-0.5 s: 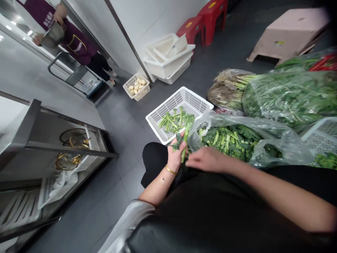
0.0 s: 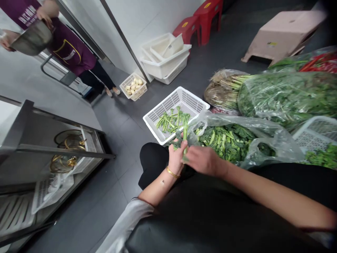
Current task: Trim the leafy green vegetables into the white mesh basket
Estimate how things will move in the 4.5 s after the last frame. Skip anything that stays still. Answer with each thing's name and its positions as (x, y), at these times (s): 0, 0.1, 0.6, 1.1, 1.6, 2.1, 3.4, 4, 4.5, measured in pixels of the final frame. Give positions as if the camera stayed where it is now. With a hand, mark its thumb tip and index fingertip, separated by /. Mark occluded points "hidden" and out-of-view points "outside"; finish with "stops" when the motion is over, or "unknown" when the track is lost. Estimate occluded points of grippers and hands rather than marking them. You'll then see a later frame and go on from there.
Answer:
leafy green vegetable stalk: (185, 135) (186, 132) (192, 140) (186, 134) (185, 144) (178, 131) (179, 134) (172, 132) (166, 123)
left hand: (188, 141)/(187, 139) (192, 146)/(187, 137) (192, 141)/(191, 142) (189, 125)/(193, 124) (182, 134)/(183, 142) (177, 133)/(180, 143) (183, 140)/(181, 145) (172, 136)/(175, 144) (166, 122)/(170, 128)
right hand: (185, 157)/(192, 159) (192, 137)/(200, 143) (207, 140)/(215, 146) unknown

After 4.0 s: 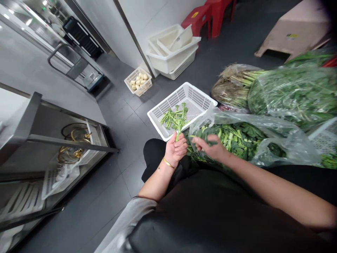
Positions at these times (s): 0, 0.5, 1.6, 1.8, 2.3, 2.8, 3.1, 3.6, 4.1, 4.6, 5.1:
leafy green vegetable stalk: (179, 126) (172, 118) hidden hidden hidden hidden hidden hidden hidden hidden hidden
green stalks with florets: hidden hidden hidden (221, 137) (201, 137) (189, 129) (207, 129) (199, 129) (186, 119) (177, 125) (184, 125)
left hand: (178, 131)/(180, 139) (172, 116)/(175, 123) (203, 138)/(201, 142) (210, 142)/(209, 144) (204, 147)/(203, 143) (185, 130)/(186, 136) (205, 133)/(202, 135) (192, 129)/(193, 136) (189, 125)/(187, 132) (175, 125)/(177, 134) (190, 131)/(186, 135)
right hand: (193, 140)/(193, 146) (186, 149)/(187, 145) (232, 137)/(233, 137) (216, 140)/(217, 144) (200, 147)/(208, 153) (215, 152)/(219, 156) (210, 131)/(213, 134) (201, 135)/(207, 142) (189, 124)/(192, 133) (188, 152)/(191, 154) (188, 133)/(196, 140)

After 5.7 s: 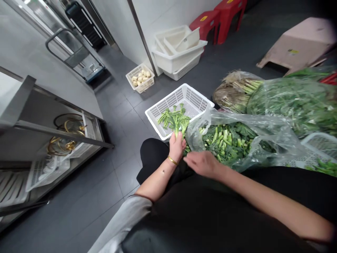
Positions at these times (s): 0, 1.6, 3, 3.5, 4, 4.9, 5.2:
green stalks with florets: (180, 125) (189, 113) (194, 133) (183, 121) hidden hidden hidden
left hand: (183, 131)/(180, 137) (190, 122)/(190, 132) (189, 137)/(189, 150) (179, 120)/(183, 128) (190, 112)/(191, 116) (199, 134)/(207, 140) (197, 152)/(203, 146)
right hand: (185, 150)/(192, 156) (252, 143)/(248, 139) (193, 134)/(192, 140) (194, 153)/(197, 156) (219, 139)/(221, 126) (200, 156)/(195, 157) (199, 143)/(206, 145)

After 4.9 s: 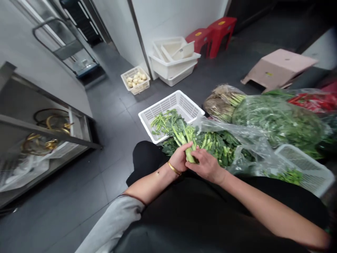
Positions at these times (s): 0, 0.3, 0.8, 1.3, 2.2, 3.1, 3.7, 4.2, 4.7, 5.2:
thick leafy broccoli stalks: (184, 138) (182, 142) (172, 138) (171, 138) (166, 136) (158, 134) (166, 134) (178, 144) (171, 140) (168, 140)
left hand: (192, 143)/(198, 149) (189, 160)/(195, 155) (183, 149)/(182, 149) (182, 151)/(183, 150) (177, 147)/(175, 151) (170, 142)/(170, 146) (176, 146)/(175, 149) (177, 153)/(182, 158) (178, 150)/(176, 150) (176, 146)/(176, 151)
right hand: (191, 164)/(187, 165) (191, 151)/(197, 153) (186, 143)/(191, 145) (178, 145)/(187, 144) (175, 142)/(179, 147) (178, 159)/(181, 153) (181, 140)/(188, 145) (191, 145)/(190, 147) (186, 151)/(186, 154) (179, 154)/(175, 153)

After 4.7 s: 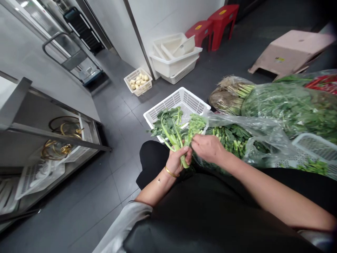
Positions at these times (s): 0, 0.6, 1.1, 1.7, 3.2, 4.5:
thick leafy broccoli stalks: (178, 136) (175, 136) (180, 134) (184, 138) (182, 129) (164, 133)
right hand: (194, 146)/(194, 149) (187, 149)/(183, 148) (192, 129)/(196, 132) (197, 134)/(202, 136) (236, 142)/(234, 141) (185, 151)/(185, 146)

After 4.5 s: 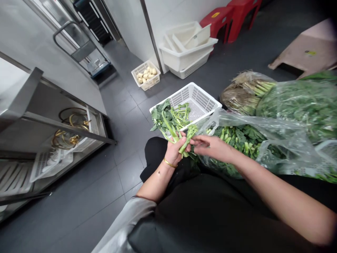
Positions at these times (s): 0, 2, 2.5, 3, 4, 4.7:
thick leafy broccoli stalks: (172, 129) (196, 131) (195, 129) (190, 134) (186, 133) (193, 136)
left hand: (186, 138)/(186, 136) (198, 134)/(203, 144) (198, 141)/(194, 138) (184, 136)/(193, 148) (183, 135)/(190, 143) (186, 137)/(192, 145)
right hand: (193, 150)/(193, 144) (201, 133)/(205, 139) (196, 133)/(199, 140) unknown

